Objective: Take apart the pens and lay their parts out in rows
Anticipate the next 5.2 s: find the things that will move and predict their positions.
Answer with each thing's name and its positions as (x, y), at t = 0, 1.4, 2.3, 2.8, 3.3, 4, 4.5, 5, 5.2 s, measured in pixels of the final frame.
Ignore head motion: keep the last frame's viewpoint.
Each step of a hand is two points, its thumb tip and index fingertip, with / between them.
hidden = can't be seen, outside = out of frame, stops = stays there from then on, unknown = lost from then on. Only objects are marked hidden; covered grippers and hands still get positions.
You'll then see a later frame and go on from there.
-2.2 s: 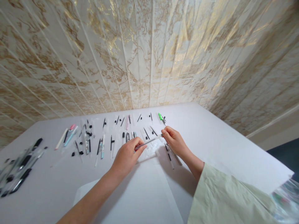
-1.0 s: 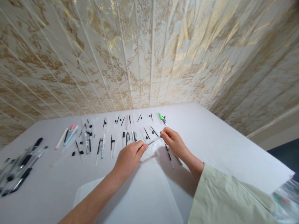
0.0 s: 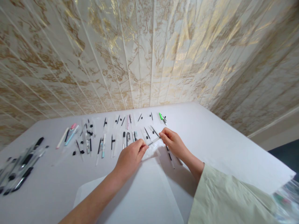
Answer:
clear pen barrel: (149, 145) (149, 147) (146, 146) (146, 146) (147, 149) (140, 136) (142, 138) stops
small black end plug: hidden (159, 138) (160, 148) (160, 153) stops
left hand: (147, 147)/(145, 152) (148, 147)/(147, 152) (146, 147)/(144, 150) (146, 147)/(145, 151) (149, 150)/(147, 152) (138, 134)/(140, 133) (143, 139)/(147, 138) (141, 136)/(144, 136) (140, 135)/(143, 135)
right hand: (160, 133)/(164, 140) (159, 134)/(161, 140) (163, 152)/(162, 151) (165, 153)/(162, 153) (157, 141)/(156, 142) (154, 142)/(153, 143) (151, 146)/(152, 149) stops

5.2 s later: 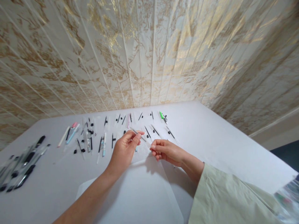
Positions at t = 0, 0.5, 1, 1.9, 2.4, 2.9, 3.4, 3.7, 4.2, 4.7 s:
clear pen barrel: (141, 138) (131, 132) (131, 132) (149, 154) (153, 157) (161, 163) (161, 163) (161, 163) (161, 163) hidden
thin black ink refill: hidden (140, 139) (145, 144) (163, 154) (163, 156) stops
left hand: (141, 134)/(143, 134) (128, 127)/(131, 130) (130, 128)/(133, 132) (149, 142)/(149, 148) (154, 149)/(152, 154) (154, 157)/(157, 158) (155, 158)/(157, 159) (155, 159)/(157, 157) (154, 159)/(158, 157) (86, 167)/(91, 167)
right hand: (151, 147)/(153, 150) (151, 150)/(154, 152) (154, 151)/(156, 152) (168, 155)/(163, 151) (155, 159)/(156, 156) (168, 153)/(166, 149) (168, 148)/(168, 148) (172, 137)/(171, 138) (171, 136)/(170, 138) (166, 138)/(167, 141)

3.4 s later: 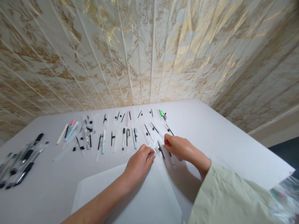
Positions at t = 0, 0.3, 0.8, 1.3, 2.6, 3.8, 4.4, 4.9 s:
pen with black grip: hidden hidden hidden hidden (143, 154) (145, 152) (140, 135) (139, 135)
clear pen cap with black clip: hidden hidden hidden hidden (136, 153) (136, 149) (131, 133) (131, 134)
left hand: (154, 156)/(156, 156) (154, 156)/(157, 154) (153, 156)/(157, 154) (85, 165)/(90, 164) (139, 155)/(139, 154) (134, 155)/(132, 143) (137, 133)/(137, 134) (136, 134)/(137, 135)
right hand: (167, 145)/(167, 145) (171, 134)/(171, 135) (170, 134)/(170, 135) (165, 136)/(167, 138) (147, 155)/(145, 154) (146, 154)/(144, 153) (138, 137)/(139, 141) (137, 137)/(141, 142)

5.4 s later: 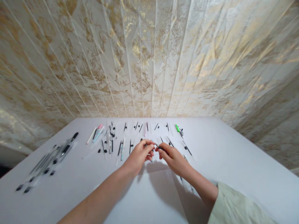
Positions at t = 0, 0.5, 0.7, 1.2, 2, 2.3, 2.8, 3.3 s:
pen with black grip: (161, 148) (160, 150) (161, 150) (160, 149) (161, 148) (161, 148) (161, 148) (166, 143)
clear pen cap with black clip: (146, 146) (148, 147) (148, 147) (146, 146) (145, 146) (147, 150) (142, 145) (150, 153)
left hand: (154, 145)/(154, 145) (157, 145)/(157, 147) (157, 144)/(156, 147) (156, 143)/(155, 145) (150, 138)/(150, 140) (154, 142)/(154, 145) (150, 138)/(148, 141) (156, 146)/(159, 146)
right hand: (159, 149)/(158, 154) (158, 149)/(159, 157) (158, 150)/(161, 155) (160, 148)/(160, 153) (160, 149)/(158, 153) (159, 149)/(158, 154) (159, 149)/(158, 154) (164, 145)/(163, 149)

